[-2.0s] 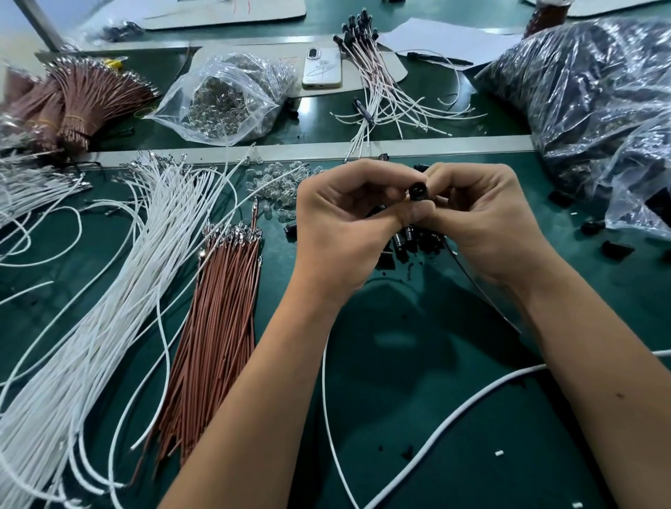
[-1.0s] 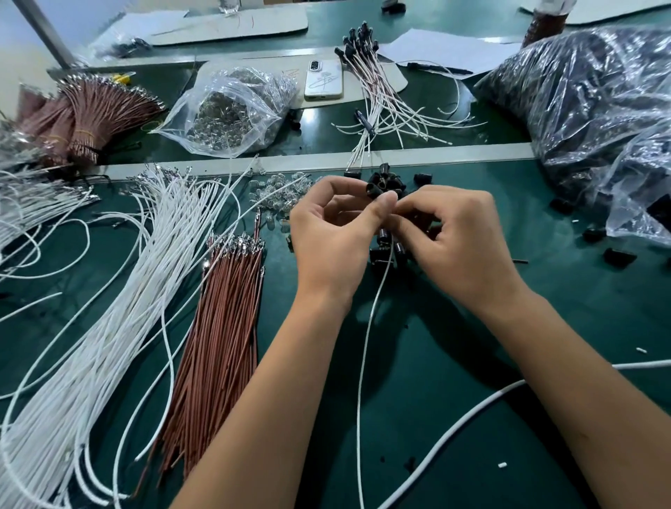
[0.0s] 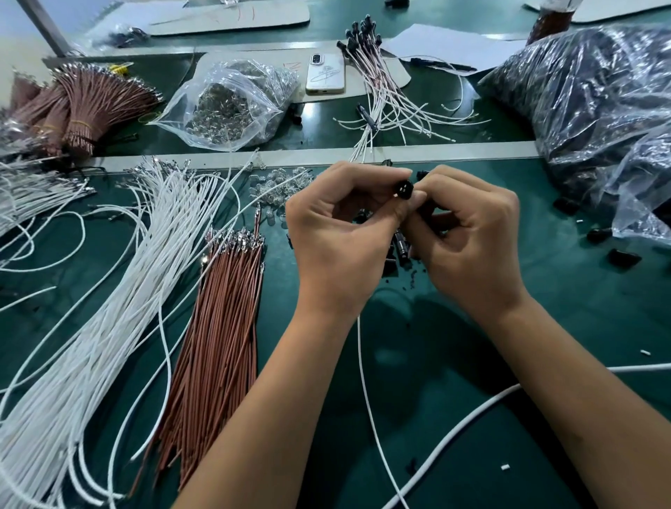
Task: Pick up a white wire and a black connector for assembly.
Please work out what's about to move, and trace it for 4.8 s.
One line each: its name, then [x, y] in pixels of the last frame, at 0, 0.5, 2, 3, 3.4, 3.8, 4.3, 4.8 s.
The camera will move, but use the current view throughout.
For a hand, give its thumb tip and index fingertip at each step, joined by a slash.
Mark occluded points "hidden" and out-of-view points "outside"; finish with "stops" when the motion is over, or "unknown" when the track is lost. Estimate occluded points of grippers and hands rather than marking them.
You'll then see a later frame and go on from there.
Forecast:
black connector: [404, 190] [381, 169] [401, 190] [409, 196] [415, 200] [424, 202] [424, 179] [421, 186]
white wire: [360, 352] [388, 331] [404, 341] [359, 346] [367, 350] [384, 351] [375, 343] [365, 349]
left hand: [415, 201]/[400, 181] [396, 181]/[392, 175] [411, 200]/[400, 179] [418, 220]/[396, 202] [409, 213]/[411, 215] [412, 216]/[413, 225] [406, 203]/[412, 198] [399, 204]/[405, 194]
right hand: [405, 198]/[409, 219] [409, 192]/[410, 209] [415, 197]/[402, 193] [409, 189]/[409, 185] [424, 186]/[413, 189] [425, 177]/[414, 199] [403, 196]/[415, 171] [400, 195]/[413, 170]

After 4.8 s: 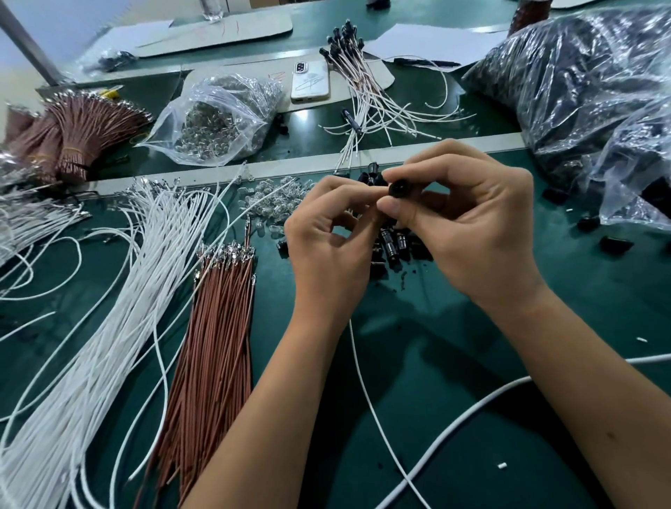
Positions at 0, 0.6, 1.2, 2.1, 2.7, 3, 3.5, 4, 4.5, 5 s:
black connector: [399, 189] [386, 197] [391, 195] [382, 185] [382, 187] [369, 184] [373, 189] [384, 192] stops
white wire: [355, 355] [356, 354] [348, 354] [344, 353] [344, 351] [348, 344] [359, 345] [337, 355] stops
left hand: [381, 208]/[386, 198] [399, 208]/[388, 175] [396, 209]/[381, 180] [393, 209]/[377, 176] [396, 209]/[381, 180] [385, 207]/[373, 188] [390, 206]/[380, 191] [398, 214]/[381, 188] [401, 219]/[384, 182] [400, 219]/[385, 182]
right hand: [380, 199]/[390, 174] [388, 202]/[400, 177] [401, 197]/[391, 190] [387, 202]/[386, 196] [388, 202]/[388, 194] [389, 202]/[390, 206] [394, 197]/[393, 212] [393, 199]/[392, 194] stops

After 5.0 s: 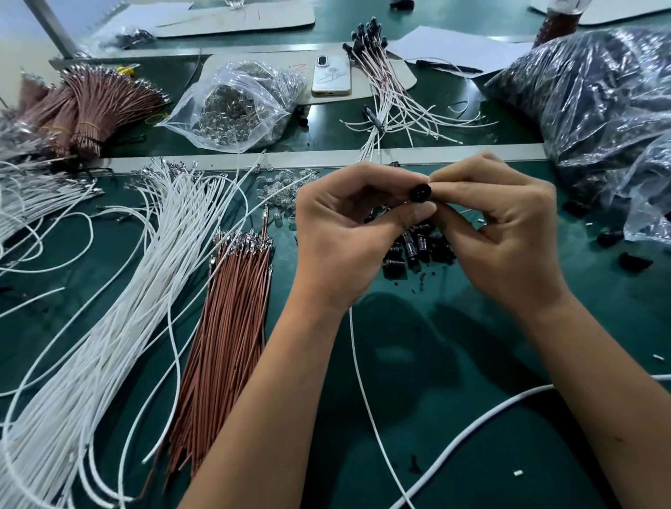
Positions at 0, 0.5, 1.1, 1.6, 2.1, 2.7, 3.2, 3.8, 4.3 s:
black connector: [420, 193] [422, 197] [412, 186] [410, 189] [312, 154] [232, 163] [420, 205] stops
white wire: [353, 352] [352, 355] [357, 350] [345, 374] [325, 375] [308, 413] [328, 400] [334, 374] [329, 381]
brown wire: hidden hidden hidden hidden hidden [345, 259] [390, 320] [393, 299] [387, 307]
small clear plastic cap: hidden hidden hidden hidden hidden hidden [441, 190] [444, 189] [434, 202]
left hand: [431, 219]/[421, 180] [431, 222]/[421, 184] [420, 209]/[409, 189] [417, 207]/[406, 188] [320, 163]/[316, 161] [241, 167]/[238, 172] [419, 224]/[413, 202] [416, 220]/[414, 196] [416, 223]/[419, 194]
right hand: [427, 199]/[419, 193] [423, 205]/[418, 204] [404, 217]/[406, 222] [398, 220]/[405, 230] [368, 159]/[370, 179] [291, 212]/[297, 219] [452, 189]/[456, 166] [457, 193]/[461, 165] [445, 200]/[446, 184]

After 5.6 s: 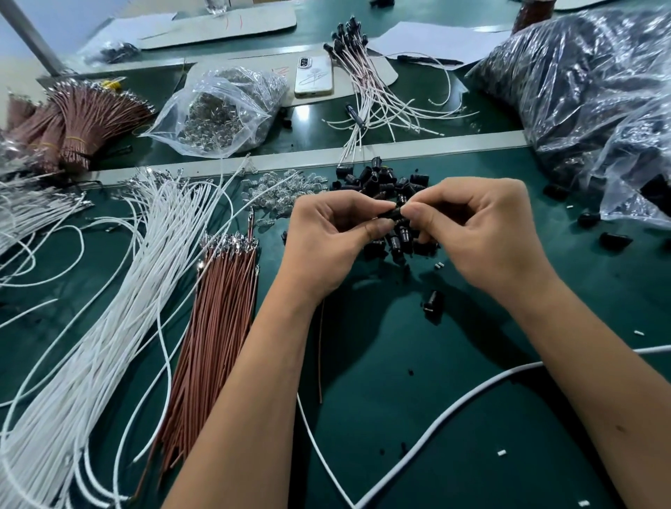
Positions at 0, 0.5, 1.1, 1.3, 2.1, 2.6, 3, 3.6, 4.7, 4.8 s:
black connector: [392, 214] [395, 218] [400, 214] [399, 215] [405, 205] [406, 207] [410, 192] [413, 200] outside outside
white wire: [304, 415] [306, 420] [307, 420] [307, 421] [311, 429] [312, 434] [314, 430] [317, 436] [401, 255] [409, 197]
brown wire: [321, 336] [315, 344] [323, 340] [321, 341] [331, 337] [334, 342] [341, 332] [341, 338] [414, 68] [410, 16]
small clear plastic cap: [403, 211] [402, 215] [407, 210] [406, 212] [414, 201] [411, 202] [417, 184] [419, 189] hidden hidden
left hand: [389, 228]/[390, 206] [392, 229]/[393, 210] [394, 227]/[392, 206] [396, 228]/[394, 208] [402, 219]/[396, 205] [402, 222]/[401, 207] [401, 208]/[398, 196] [411, 217]/[408, 201] [400, 111]/[399, 124] [400, 80]/[401, 94]
right hand: [405, 206]/[405, 211] [407, 209]/[407, 214] [410, 205]/[408, 213] [406, 204]/[404, 211] [417, 192]/[419, 202] [415, 194]/[416, 208] [445, 167]/[416, 179] [423, 185]/[422, 201] [447, 6]/[404, 44] [385, 37]/[364, 66]

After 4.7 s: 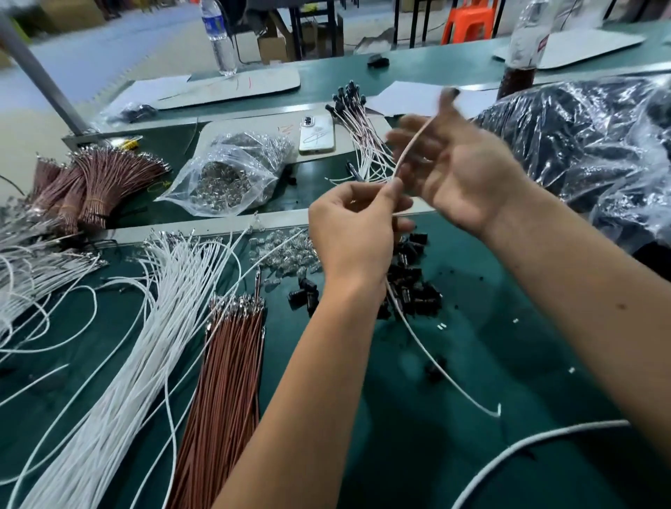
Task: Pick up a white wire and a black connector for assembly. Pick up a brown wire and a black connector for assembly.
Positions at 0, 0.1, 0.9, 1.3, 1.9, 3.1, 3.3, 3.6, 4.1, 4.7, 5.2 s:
black connector: [449, 95] [416, 76] [354, 92] [341, 69] hidden hidden hidden hidden hidden hidden hidden
white wire: [404, 318] [409, 261] [372, 164] [387, 162] hidden hidden hidden hidden hidden hidden hidden
brown wire: [409, 149] [403, 106] hidden hidden hidden hidden hidden hidden hidden hidden hidden
dark pen: [352, 170] [348, 167] [319, 143] [323, 171] stops
black connector: hidden hidden hidden hidden hidden hidden hidden hidden hidden [410, 277] [386, 273]
brown wire: hidden hidden hidden hidden hidden hidden hidden [252, 307] [291, 295] [419, 208] [487, 230]
left hand: [397, 186]/[396, 197] [396, 156]/[398, 169] [321, 164]/[315, 161] [378, 110]/[382, 128] [388, 149]/[384, 146] [304, 288]/[302, 274] [305, 285]/[306, 280] [241, 255]/[244, 256] [278, 258]/[270, 256] [410, 284]/[411, 283] [398, 284]/[389, 269]
right hand: [435, 98]/[398, 127] [381, 121]/[363, 145] [374, 125]/[372, 129] [366, 89]/[357, 89] [373, 125]/[370, 120] [345, 332]/[345, 302] [323, 343]/[341, 333] [234, 342]/[275, 349] [296, 253]/[296, 263] [407, 254]/[407, 261] [441, 244]/[447, 237]

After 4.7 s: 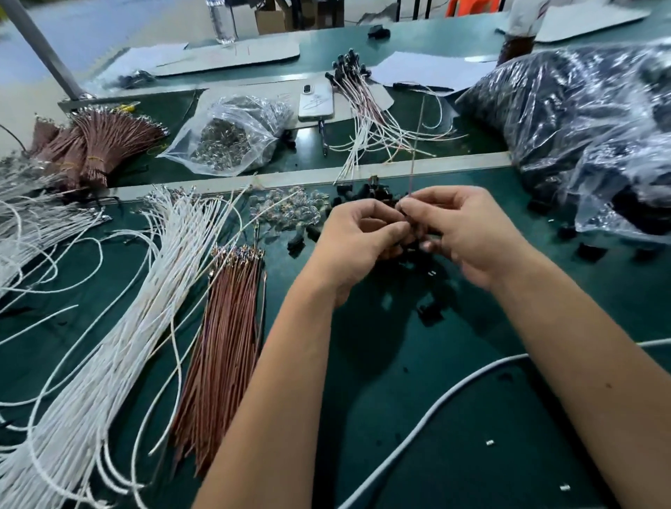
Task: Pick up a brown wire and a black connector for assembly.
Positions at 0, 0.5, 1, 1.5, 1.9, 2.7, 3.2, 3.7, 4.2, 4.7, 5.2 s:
black connector: [404, 226] [381, 221] [379, 218] [381, 216] [398, 215] [366, 195] [215, 194] [211, 215] [321, 217] [335, 227] [347, 237]
brown wire: [414, 157] [477, 176] [481, 176] [480, 175] [485, 182] [407, 111] [169, 168] [148, 173] [239, 168] [335, 161] [328, 179]
white wire: hidden hidden hidden hidden hidden [239, 227] [187, 270] [255, 143] [391, 161] [405, 139] [484, 133]
left hand: [404, 232]/[404, 230] [392, 233]/[384, 216] [387, 228]/[372, 209] [387, 222]/[379, 213] [398, 224]/[389, 219] [371, 207]/[352, 192] [222, 189]/[212, 183] [202, 205]/[209, 185] [358, 213]/[353, 223] [372, 196]/[371, 204] [353, 229]/[377, 212]
right hand: [401, 204]/[401, 210] [433, 191]/[439, 186] [424, 193]/[434, 187] [424, 191]/[435, 187] [405, 201]/[415, 197] [371, 155]/[342, 182] [257, 211]/[258, 220] [354, 71]/[354, 61] [431, 149]/[459, 80] [370, 258]/[363, 257] [422, 192]/[411, 188]

